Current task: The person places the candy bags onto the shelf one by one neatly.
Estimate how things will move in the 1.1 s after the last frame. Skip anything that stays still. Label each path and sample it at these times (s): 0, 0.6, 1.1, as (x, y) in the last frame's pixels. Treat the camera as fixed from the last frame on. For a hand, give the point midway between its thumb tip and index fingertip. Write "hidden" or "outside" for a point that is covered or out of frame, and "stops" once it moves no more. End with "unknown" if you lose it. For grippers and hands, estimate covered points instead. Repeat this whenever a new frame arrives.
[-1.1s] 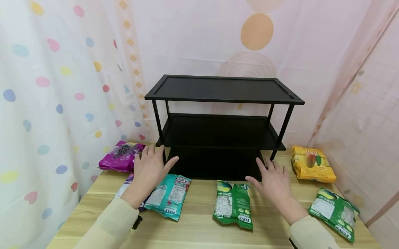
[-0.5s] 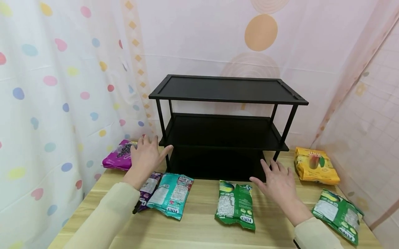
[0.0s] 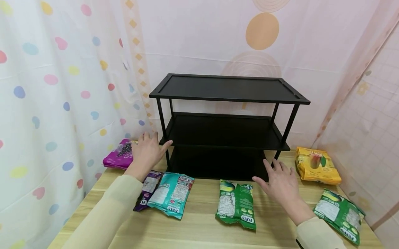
right hand: (249, 167) (254, 168) (259, 171)

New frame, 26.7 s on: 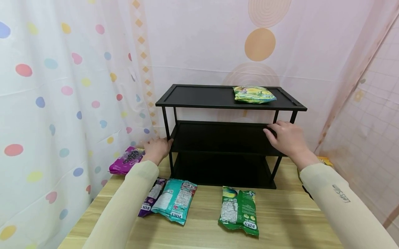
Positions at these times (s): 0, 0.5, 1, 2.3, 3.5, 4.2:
left hand: (161, 140) (160, 140) (161, 140) (160, 142) (147, 146) (139, 167)
right hand: (257, 129) (269, 138) (278, 146) (272, 143) stops

